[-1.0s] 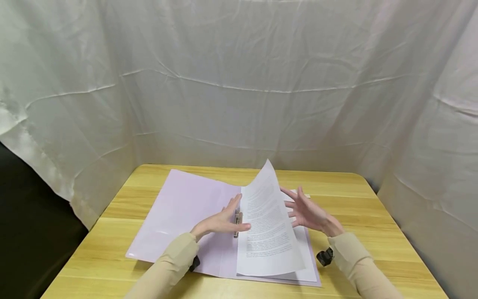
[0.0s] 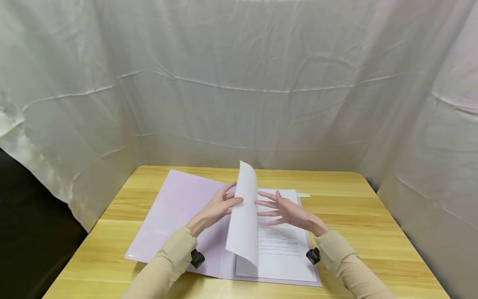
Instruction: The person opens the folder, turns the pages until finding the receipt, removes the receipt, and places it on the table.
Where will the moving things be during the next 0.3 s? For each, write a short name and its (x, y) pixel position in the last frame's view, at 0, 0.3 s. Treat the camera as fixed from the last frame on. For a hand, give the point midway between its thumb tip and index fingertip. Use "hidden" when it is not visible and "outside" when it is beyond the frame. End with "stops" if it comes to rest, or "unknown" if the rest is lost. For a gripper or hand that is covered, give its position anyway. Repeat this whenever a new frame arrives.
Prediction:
white page full of text: (243, 219) (230, 221)
left hand: (240, 191) (222, 195)

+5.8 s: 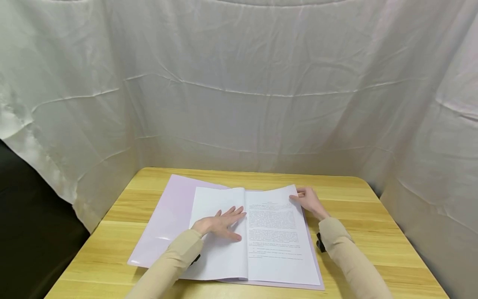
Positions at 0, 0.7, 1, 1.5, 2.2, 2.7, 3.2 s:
white page mostly filled with text: (277, 233) (276, 231) (273, 229) (263, 229) (260, 227) (250, 225) (230, 231)
left hand: (245, 225) (252, 221) (256, 218) (260, 208) (260, 202) (245, 203) (223, 210)
right hand: (291, 194) (297, 192) (293, 195) (283, 199) (275, 203) (276, 202) (286, 197)

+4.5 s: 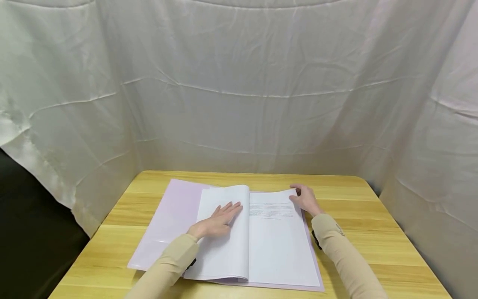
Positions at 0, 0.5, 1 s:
left hand: (235, 216) (245, 227) unknown

